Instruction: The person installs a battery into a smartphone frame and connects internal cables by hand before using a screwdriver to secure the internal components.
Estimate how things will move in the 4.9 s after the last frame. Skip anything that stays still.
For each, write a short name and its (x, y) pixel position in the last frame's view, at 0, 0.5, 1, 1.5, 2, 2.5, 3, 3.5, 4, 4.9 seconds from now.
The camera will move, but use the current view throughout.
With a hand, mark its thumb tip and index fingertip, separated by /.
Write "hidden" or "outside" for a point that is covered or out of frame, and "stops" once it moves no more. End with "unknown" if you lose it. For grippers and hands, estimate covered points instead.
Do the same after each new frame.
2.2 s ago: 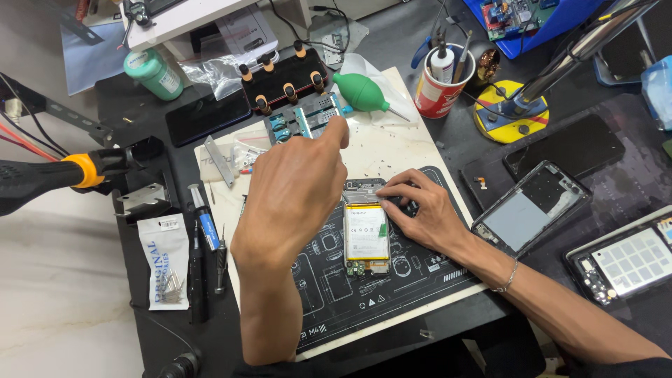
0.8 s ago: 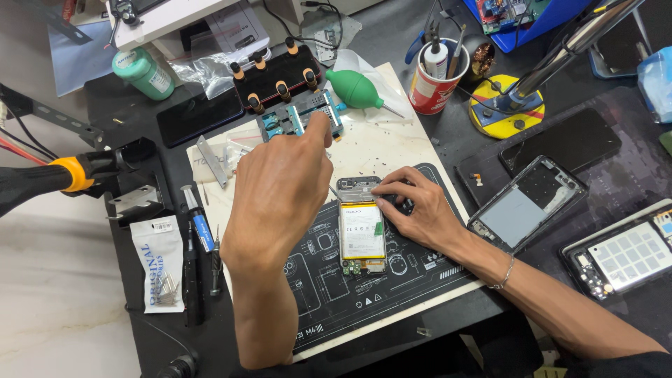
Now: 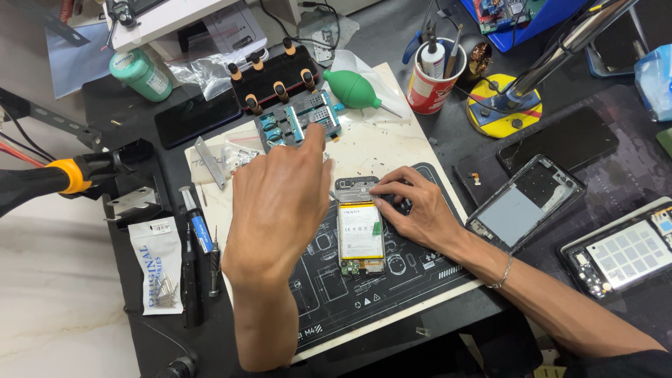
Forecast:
black precision screwdriver with blue band: (332, 195) (336, 168) (340, 140) (358, 118) (360, 126) (334, 158) (332, 161) (340, 168) (354, 181) hidden
left hand: (325, 163)/(310, 151) (328, 164)/(329, 119) (322, 136)/(317, 141) (343, 119)/(334, 121) (344, 123)/(337, 122) (310, 142)/(305, 147) (308, 146)/(305, 151) (331, 160)/(317, 160) (346, 167)/(331, 170) (373, 177)/(384, 157)
right hand: (376, 205)/(372, 192) (378, 204)/(374, 191) (386, 192)/(381, 182) (415, 163)/(405, 158) (419, 161)/(412, 154) (392, 178)/(390, 171) (391, 180)/(390, 177) (387, 190)/(384, 183) (386, 198)/(380, 180) (388, 201)/(381, 179)

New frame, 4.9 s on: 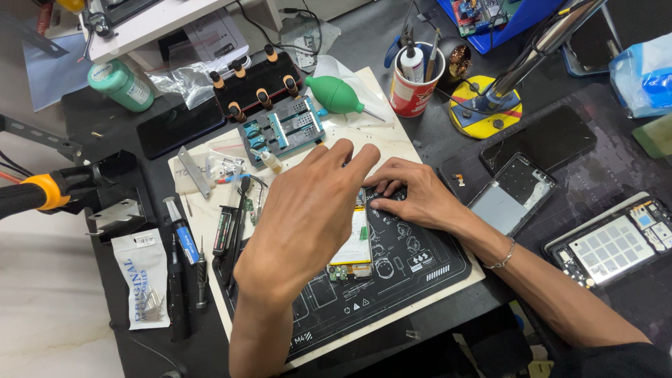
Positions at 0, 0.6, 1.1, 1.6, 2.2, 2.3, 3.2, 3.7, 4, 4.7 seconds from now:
black precision screwdriver with blue band: hidden hidden hidden hidden hidden hidden (349, 198) (332, 196) (294, 186) (297, 161)
left hand: (353, 185)/(363, 165) (347, 182)/(342, 172) (348, 180)/(341, 172) (347, 184)/(342, 166) (325, 193)/(334, 180) (341, 186)/(332, 178) (344, 185)/(328, 180) (332, 183)/(307, 186) (281, 178)/(270, 174) (284, 158)/(276, 151)
right hand: (373, 206)/(365, 184) (378, 205)/(366, 179) (378, 207)/(374, 195) (377, 205)/(376, 192) (375, 205)/(368, 183) (375, 206)/(369, 183) (375, 208)/(364, 190) (375, 209)/(364, 191) (370, 204)/(364, 182) (357, 174)/(356, 168)

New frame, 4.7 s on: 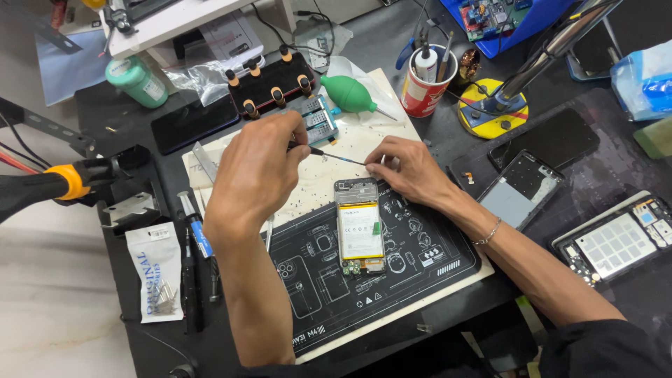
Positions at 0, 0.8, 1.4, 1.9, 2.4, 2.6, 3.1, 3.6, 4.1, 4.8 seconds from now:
black precision screwdriver with blue band: (317, 152) (306, 164) (331, 186) (331, 185) (336, 187) hidden hidden hidden hidden hidden
left hand: (304, 148)/(297, 142) (298, 158)/(285, 155) (325, 172)/(312, 169) (325, 169)/(310, 168) (330, 168)/(316, 172) (329, 169)/(333, 164) (351, 175)/(341, 173) (345, 170)/(355, 151) (358, 180)/(369, 157) (360, 185)/(363, 168)
right hand: (370, 169)/(369, 163) (382, 165)/(372, 152) (376, 204)/(369, 193) (376, 204)/(368, 193) (375, 204)/(368, 193) (375, 204)/(369, 192) (377, 204)/(370, 192) (377, 204)/(371, 192) (378, 204)/(372, 184) (379, 202)/(375, 186)

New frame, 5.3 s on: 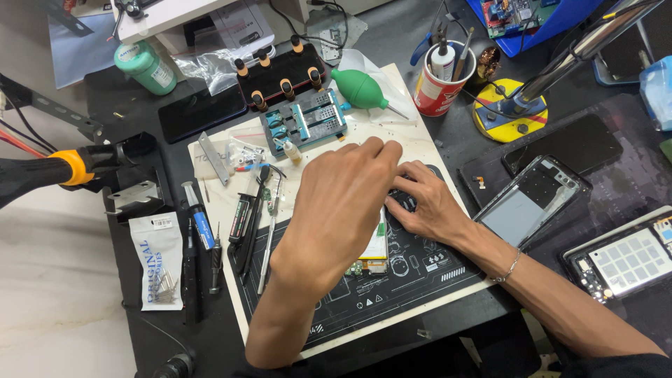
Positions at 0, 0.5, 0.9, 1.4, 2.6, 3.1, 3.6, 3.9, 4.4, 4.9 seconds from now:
black precision screwdriver with blue band: hidden hidden hidden hidden hidden (349, 189) (351, 162) (358, 158) (347, 172) (329, 189)
left hand: (371, 182)/(386, 165) (369, 179)/(372, 160) (351, 188)/(366, 158) (354, 194)/(369, 166) (339, 185)/(344, 174) (349, 174)/(329, 175) (327, 161)/(336, 146) (336, 153)/(346, 136) (329, 165)/(334, 159) (314, 181)/(312, 178)
right hand: (388, 203)/(385, 184) (387, 202)/(384, 189) (386, 202)/(382, 191) (387, 207)/(380, 197) (393, 207)/(378, 199) (394, 206)/(380, 199) (388, 183)/(386, 165) (383, 175)/(381, 166) stops

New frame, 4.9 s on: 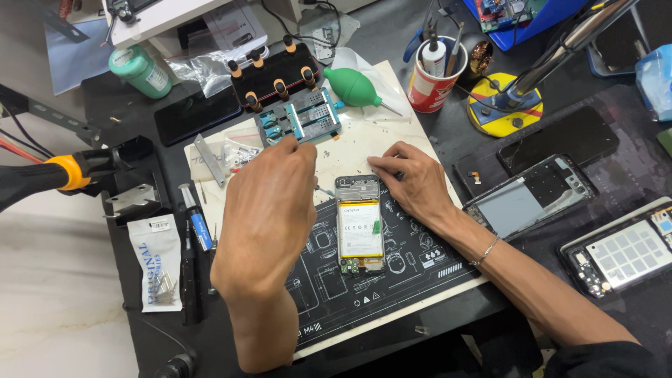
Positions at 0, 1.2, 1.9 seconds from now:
left hand: (305, 180)/(302, 177) (305, 194)/(314, 169) (331, 158)/(319, 147)
right hand: (375, 171)/(372, 162) (373, 211)/(373, 193) (375, 209)/(379, 192)

